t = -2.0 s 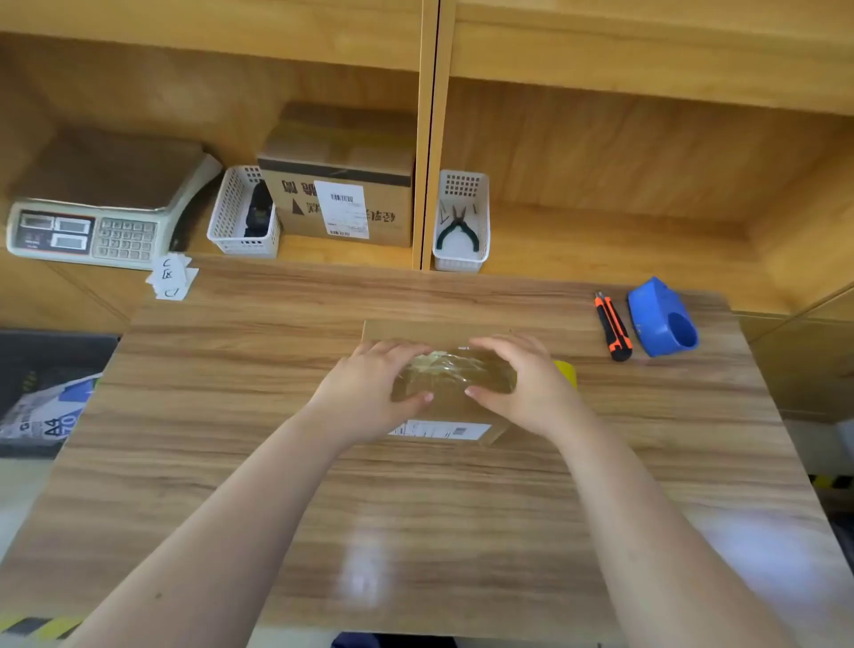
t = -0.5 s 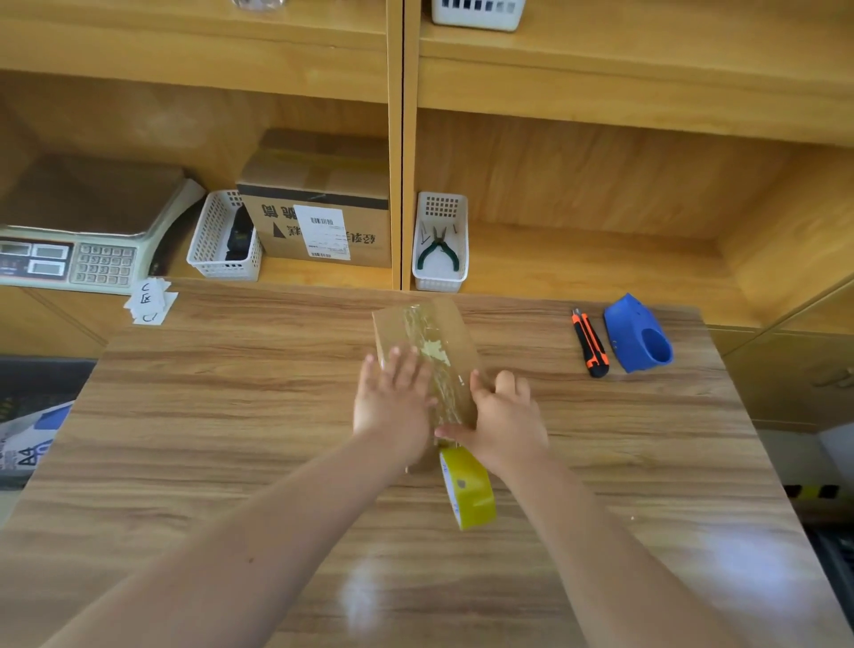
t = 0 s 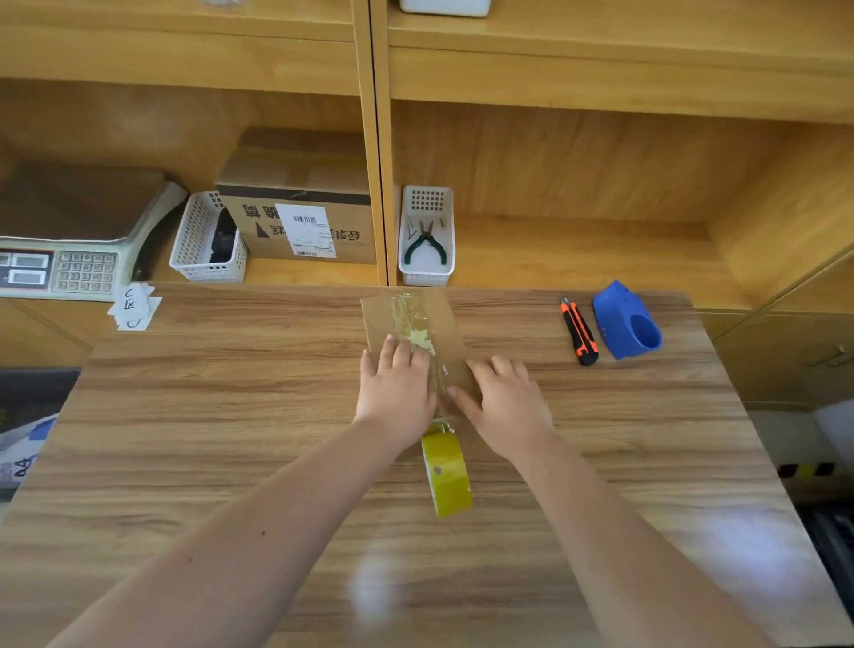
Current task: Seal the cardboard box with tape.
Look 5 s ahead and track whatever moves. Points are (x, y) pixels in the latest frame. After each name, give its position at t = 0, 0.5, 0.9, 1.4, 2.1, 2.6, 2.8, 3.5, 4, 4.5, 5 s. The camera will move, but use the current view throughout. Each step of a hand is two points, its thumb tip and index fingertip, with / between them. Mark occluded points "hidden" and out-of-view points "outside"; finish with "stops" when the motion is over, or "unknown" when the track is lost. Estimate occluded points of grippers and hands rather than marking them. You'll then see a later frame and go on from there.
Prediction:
small taped cardboard box: (420, 354) (419, 360) (418, 359) (441, 340) (444, 340) (446, 340) (446, 340) (448, 345) (448, 345) (448, 345) (453, 355)
yellow tape roll: (447, 473) (447, 473) (447, 473) (447, 473) (447, 473) (447, 473) (447, 473) (447, 473) (447, 473) (467, 455) (464, 471)
orange and black utility knife: (579, 331) (579, 331) (579, 331) (580, 331) (576, 329) (563, 347) (560, 338) (551, 348) (545, 371) (534, 386) (530, 387)
left hand: (429, 383)/(421, 347) (468, 377)/(443, 355) (482, 371)/(451, 346) (500, 353)/(473, 329) (502, 350)/(476, 325) (502, 349)/(482, 303) (501, 346)/(488, 318) (403, 382)/(383, 342) (448, 439)/(457, 440) (472, 442)/(457, 474) (465, 439)/(460, 462)
right hand: (452, 386)/(470, 361) (529, 368)/(546, 346) (575, 359)/(591, 337) (584, 356)/(592, 338) (581, 357)/(592, 336) (563, 362)/(562, 358) (555, 358)/(552, 346) (558, 373)/(544, 359) (555, 383)/(540, 388) (546, 393)/(529, 398) (539, 399)/(526, 397)

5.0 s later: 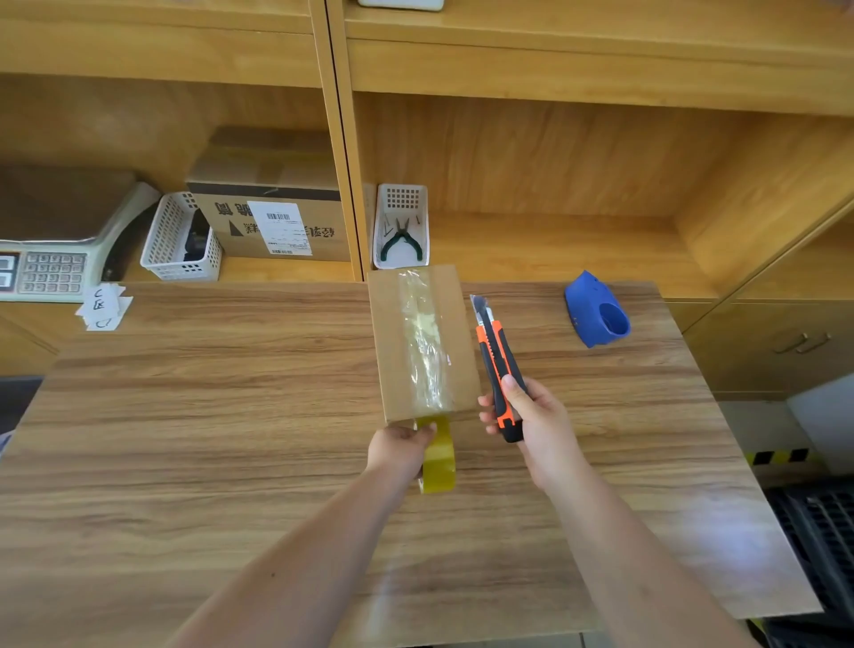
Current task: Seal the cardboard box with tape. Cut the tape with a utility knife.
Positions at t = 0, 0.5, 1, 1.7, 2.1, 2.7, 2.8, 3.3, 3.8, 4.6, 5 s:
small taped cardboard box: (424, 343) (432, 348) (404, 348) (405, 358) stops
yellow tape roll: (436, 457) (420, 453) (404, 466) (409, 468) (408, 474) (407, 484) (405, 485) (405, 490) (401, 492) (358, 517) (356, 522)
orange and black utility knife: (498, 370) (494, 381) (461, 373) (460, 390) (469, 393) (449, 422) (461, 420) (475, 426) (488, 443) (460, 524) (466, 534)
left hand: (435, 423)/(432, 447) (421, 423)/(420, 446) (412, 454)/(408, 453) (416, 479)/(412, 454) (414, 476)/(410, 465) (414, 475)/(410, 466) (412, 476)/(408, 467) (413, 480)/(409, 472) (408, 483)/(405, 471) (354, 556)/(369, 525) (399, 453)/(358, 366)
right hand: (502, 377)/(491, 378) (495, 382)/(484, 378) (466, 370)/(458, 364) (463, 385)/(455, 381) (469, 401)/(480, 413) (457, 424)/(479, 421) (467, 423)/(489, 419) (479, 429)/(499, 424) (491, 447)/(511, 440) (467, 523)/(474, 511) (428, 450)/(440, 378)

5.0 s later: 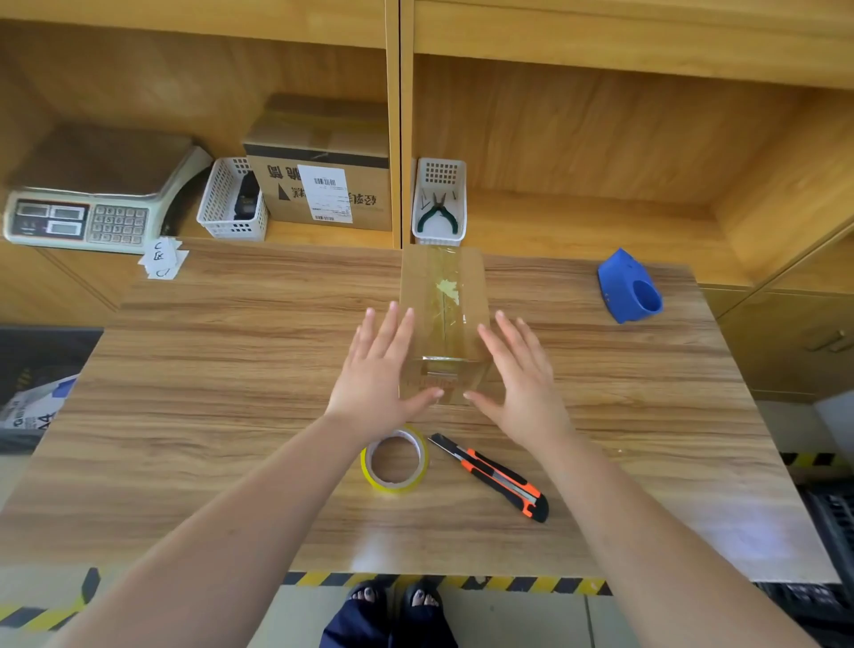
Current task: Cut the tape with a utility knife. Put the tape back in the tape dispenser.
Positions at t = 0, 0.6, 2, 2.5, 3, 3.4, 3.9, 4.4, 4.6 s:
yellow tape roll: (394, 460) (394, 460) (394, 460) (394, 460) (394, 460) (407, 456) (413, 448) (438, 441) (442, 435)
left hand: (442, 389)/(408, 309) (448, 364)/(445, 316) (451, 366)/(446, 312) (431, 364)/(448, 313) (408, 389)/(388, 356) (409, 420)/(397, 407) (395, 396)/(400, 397) (428, 450)/(430, 401) (436, 451)/(434, 395)
right hand: (467, 392)/(483, 326) (450, 356)/(459, 324) (449, 381)/(463, 334) (464, 369)/(458, 324) (462, 428)/(447, 386) (410, 493)/(418, 450) (429, 466)/(436, 434) (451, 405)/(446, 416) (451, 393)/(448, 402)

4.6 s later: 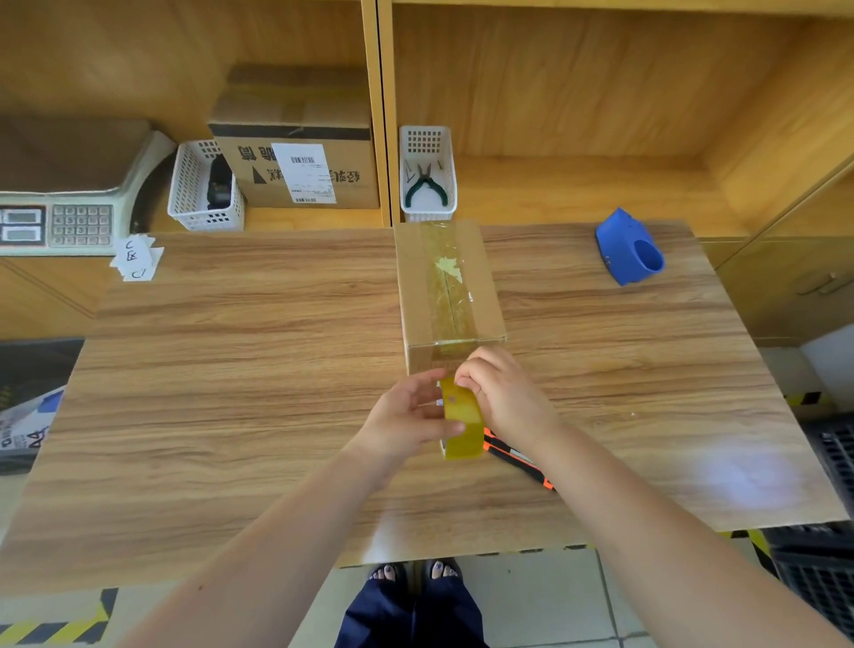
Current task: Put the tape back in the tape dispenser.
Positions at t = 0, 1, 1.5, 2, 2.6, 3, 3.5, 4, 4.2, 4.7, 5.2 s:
yellow tape roll: (462, 420) (491, 329) (515, 311) (498, 273) (487, 262) (503, 283) (472, 296) (482, 299) (468, 302) (471, 245) (487, 208)
left hand: (457, 437)/(448, 379) (508, 324)/(480, 274) (521, 273)/(482, 248) (473, 164)/(487, 198) (469, 85)/(488, 161) (463, 67)/(490, 158) (460, 127)/(476, 188) (470, 179)/(409, 130) (462, 183)/(449, 155) (446, 112)/(438, 97) (476, 187)/(451, 148)
right hand: (466, 375)/(463, 385) (495, 244)/(487, 262) (528, 163)/(516, 188) (517, 87)/(503, 129) (526, 170)/(566, 78) (522, 147)/(523, 113) (489, 172)/(482, 138) (473, 181)/(467, 159) (473, 179)/(465, 166) (482, 110)/(480, 109) (485, 86)/(482, 82)

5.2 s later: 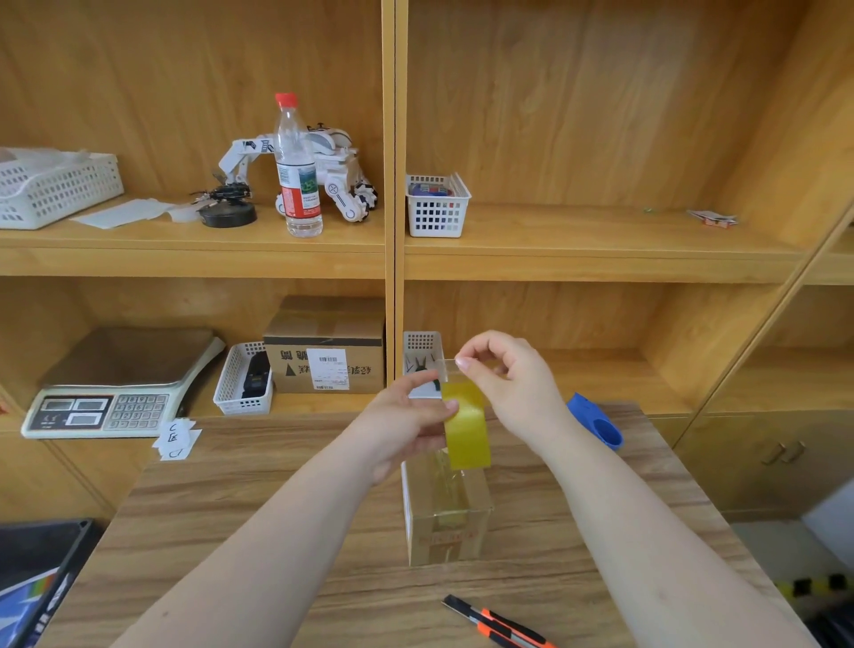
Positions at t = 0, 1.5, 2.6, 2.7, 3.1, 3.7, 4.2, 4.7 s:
yellow tape roll: (466, 425) (451, 370) (571, 361) (576, 362) (604, 367) (620, 388) (627, 402) (630, 420)
left hand: (460, 407)/(444, 380) (436, 382)/(422, 333) (590, 377)/(565, 311) (598, 376)/(574, 311) (626, 378)/(606, 318) (636, 396)/(611, 354) (639, 403)/(615, 375) (632, 410)/(623, 389)
right hand: (461, 362)/(459, 365) (469, 364)/(474, 347) (607, 384)/(606, 333) (612, 384)/(612, 334) (625, 386)/(637, 338) (640, 403)/(655, 364) (643, 411)/(658, 375) (640, 425)/(661, 400)

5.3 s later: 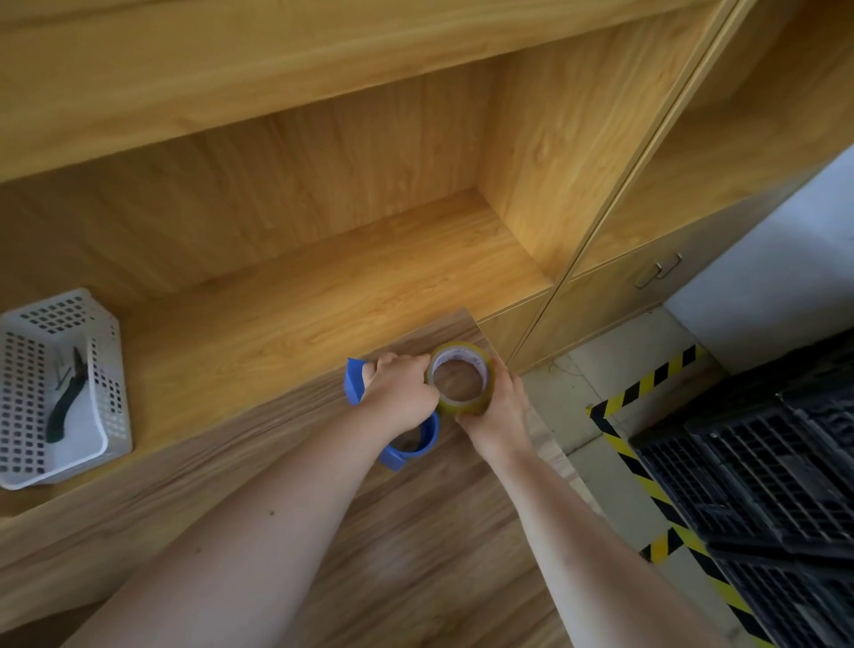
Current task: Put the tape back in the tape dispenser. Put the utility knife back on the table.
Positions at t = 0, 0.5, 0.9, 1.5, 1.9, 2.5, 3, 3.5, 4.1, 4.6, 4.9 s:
left hand: (423, 387)/(433, 370) (414, 399)/(439, 364) (354, 440)/(377, 405) (127, 623)/(147, 563) outside outside outside outside outside outside outside
right hand: (455, 414)/(492, 358) (450, 399)/(457, 363) (420, 444)/(422, 401) (266, 613)/(266, 555) outside outside outside outside outside outside outside

